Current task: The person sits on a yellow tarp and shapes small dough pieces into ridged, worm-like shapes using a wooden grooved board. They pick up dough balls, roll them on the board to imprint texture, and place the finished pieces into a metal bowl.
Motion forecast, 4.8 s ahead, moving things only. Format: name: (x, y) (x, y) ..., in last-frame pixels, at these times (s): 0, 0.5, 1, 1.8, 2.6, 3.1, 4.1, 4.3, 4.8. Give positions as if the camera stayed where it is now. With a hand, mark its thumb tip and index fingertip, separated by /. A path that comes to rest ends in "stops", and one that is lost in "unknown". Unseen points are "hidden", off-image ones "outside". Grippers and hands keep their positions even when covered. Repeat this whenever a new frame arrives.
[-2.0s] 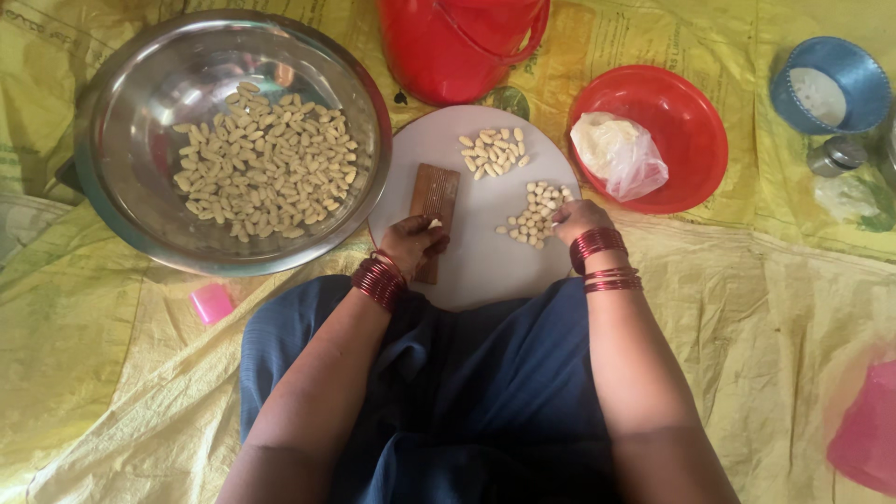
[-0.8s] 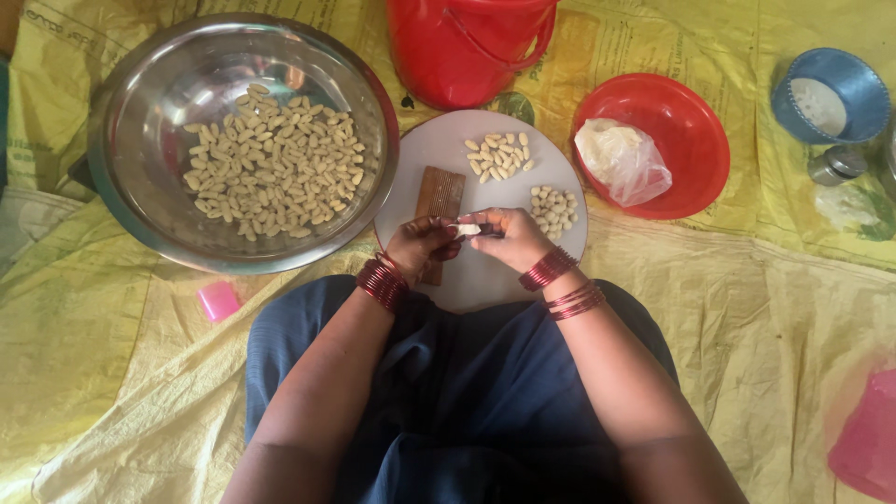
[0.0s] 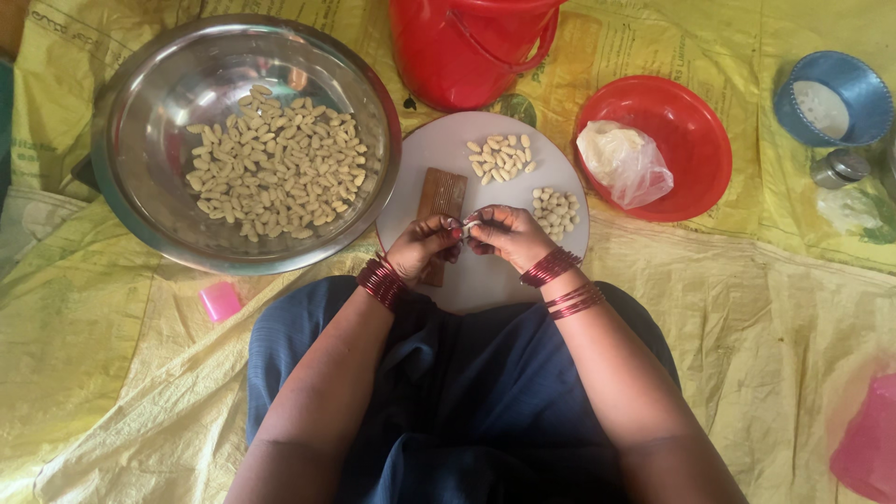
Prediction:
small pale dough lump: (466, 228) (437, 224) (420, 205) (405, 197) (419, 208) (429, 217) (465, 244) (464, 239) (464, 235)
left hand: (457, 231)/(458, 231) (425, 208)/(450, 214) (348, 200)/(407, 184) (330, 197)/(386, 173) (351, 195)/(411, 177) (429, 214)/(435, 208) (458, 244)/(461, 236) (452, 237)/(451, 230) (454, 234)/(455, 230)
right hand: (478, 229)/(471, 225) (460, 240)/(463, 229) (437, 264)/(410, 226) (449, 279)/(409, 233) (422, 271)/(399, 245) (531, 209)/(538, 202) (524, 218)/(524, 210) (477, 250)/(471, 225) (471, 232)/(469, 227)

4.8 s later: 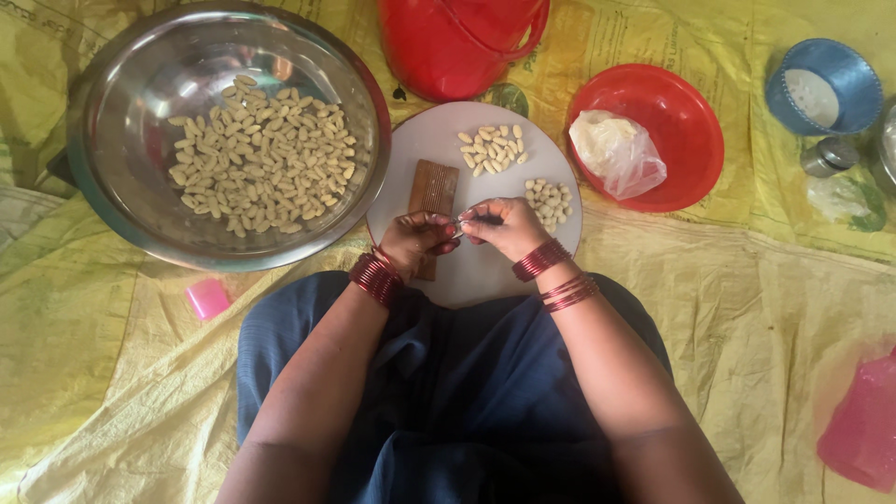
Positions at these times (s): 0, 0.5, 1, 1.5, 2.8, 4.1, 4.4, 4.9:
small pale dough lump: (458, 228) (451, 223) (425, 191) (422, 190) (433, 190) (434, 207) (438, 219) (439, 219)
left hand: (447, 227)/(448, 223) (438, 227)/(442, 218) (345, 194)/(406, 173) (340, 193)/(403, 172) (352, 189)/(414, 170) (389, 185)/(420, 185) (419, 203)/(432, 199) (424, 205)/(438, 205)
right hand: (465, 226)/(462, 220) (477, 212)/(478, 202) (420, 260)/(401, 247) (426, 278)/(390, 233) (429, 280)/(394, 220) (553, 230)/(565, 228) (560, 222)/(564, 227) (552, 213)/(542, 201)

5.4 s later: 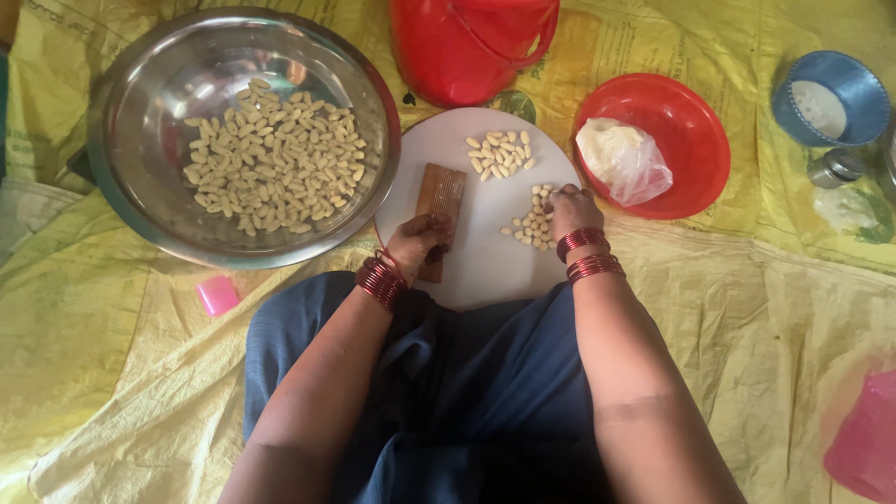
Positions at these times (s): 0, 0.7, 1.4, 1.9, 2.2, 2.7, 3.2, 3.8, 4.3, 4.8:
small pale dough lump: (451, 227) (461, 231) (466, 232) (451, 232) (442, 232) (428, 233) (446, 231) (455, 225) hidden hidden
left hand: (447, 230)/(452, 221) (460, 231)/(459, 243) (459, 231)/(463, 236) (441, 237)/(451, 228) (428, 228)/(437, 225) (441, 237)/(449, 228) (429, 201)/(460, 221) (413, 195)/(456, 208) (348, 191)/(408, 174) (365, 191)/(431, 179)
right hand: (556, 221)/(549, 211) (476, 237)/(476, 222) (472, 238)/(468, 229) (562, 181)/(562, 179) (565, 201)/(567, 195) (554, 217)/(567, 218) (524, 200)/(525, 196) (461, 230)/(465, 221) (431, 264)/(408, 227) (450, 270)/(421, 217)

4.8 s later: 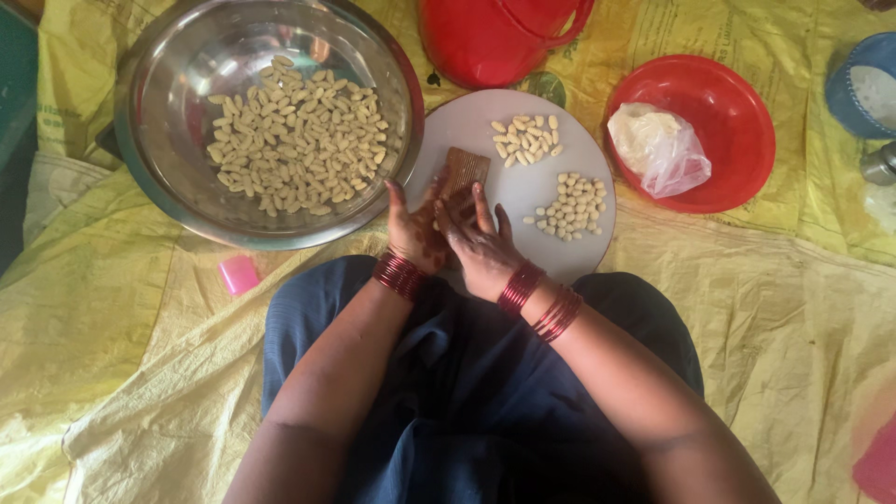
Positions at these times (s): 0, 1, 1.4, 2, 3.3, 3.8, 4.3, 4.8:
left hand: (382, 178)/(451, 167) (375, 174)/(446, 156) (381, 178)/(451, 165) (353, 177)/(421, 152) (369, 175)/(443, 158) (363, 175)/(433, 155) (358, 177)/(433, 154) (371, 179)/(455, 166)
right hand: (466, 263)/(439, 207) (458, 278)/(427, 220) (457, 275)/(429, 215) (461, 280)/(426, 223) (451, 272)/(419, 219) (453, 272)/(418, 220) (457, 271)/(422, 220) (473, 240)/(446, 188)

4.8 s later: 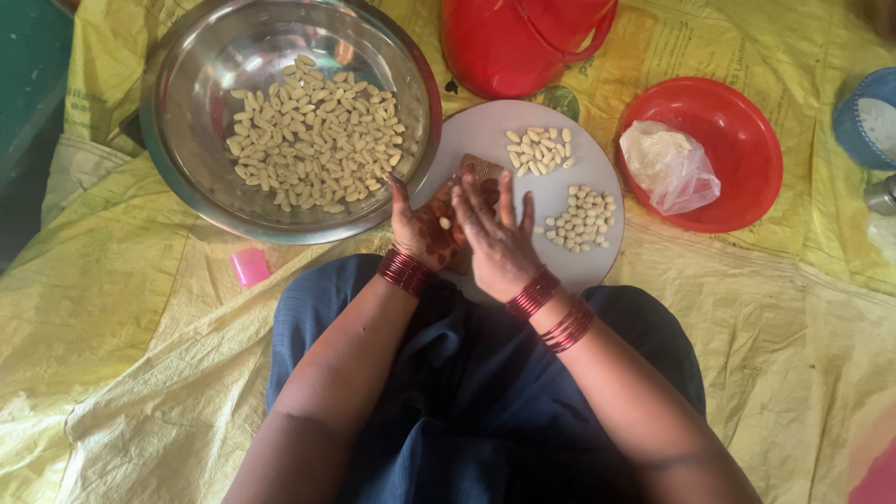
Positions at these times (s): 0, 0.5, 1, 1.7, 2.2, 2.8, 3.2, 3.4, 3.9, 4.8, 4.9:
handful of ridged dough pieces: (539, 150) (539, 150) (539, 150) (539, 150) (539, 150) (539, 150) (539, 150) (539, 150) (502, 181) (498, 181) (494, 184)
left hand: (383, 179)/(465, 169) (374, 177)/(452, 159) (461, 203)/(468, 203) (489, 200)/(478, 180) (500, 194)/(489, 178) (495, 194)/(488, 187) (501, 193)/(499, 190) (509, 186)/(516, 194) (503, 176)/(524, 185) (510, 187)/(523, 186) (507, 183)/(519, 185)
right hand: (480, 243)/(456, 190) (447, 248)/(430, 230) (595, 221)/(602, 216) (588, 216)/(591, 212) (561, 183)/(552, 152) (562, 200)/(565, 176) (561, 203)/(563, 182) (568, 198)/(569, 184) (534, 178)/(522, 171) (558, 181)/(558, 167) (558, 184)/(560, 171)

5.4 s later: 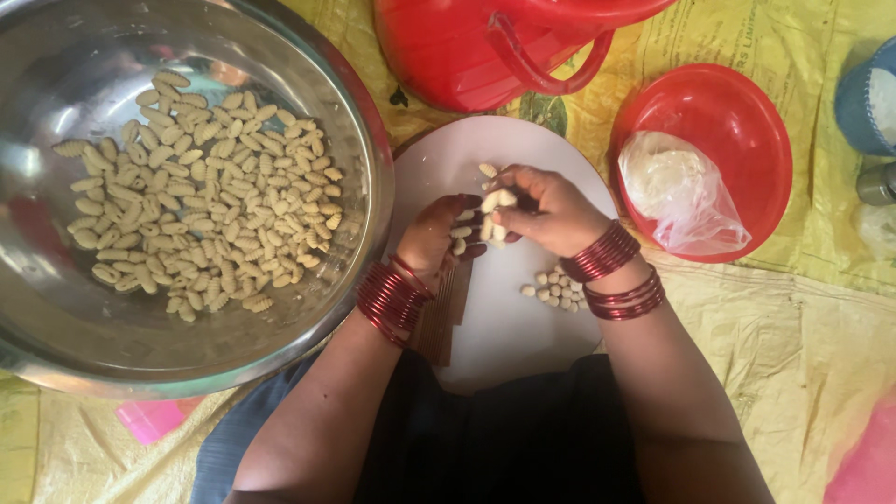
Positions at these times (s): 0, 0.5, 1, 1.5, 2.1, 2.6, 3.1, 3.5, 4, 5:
handful of ridged dough pieces: (465, 230) (473, 232) (462, 220) (462, 219) (460, 220) (454, 215) (460, 230) (455, 221) stops
left hand: (459, 196)/(480, 202) (480, 205)/(489, 200) (452, 190)/(472, 198) (450, 183)/(474, 186) (457, 185)/(476, 186) (435, 173)/(472, 175) (477, 199)/(483, 188) (449, 183)/(480, 183) (446, 179)/(481, 181) (442, 176)/(478, 187)
right hand: (496, 216)/(488, 196) (495, 210)/(489, 191) (498, 201)/(487, 191) (485, 211)/(490, 179) (481, 206)/(489, 183) (481, 209)/(482, 184) (495, 203)/(501, 175) (500, 205)/(498, 184) (550, 195)/(551, 169) (527, 219)/(529, 199)

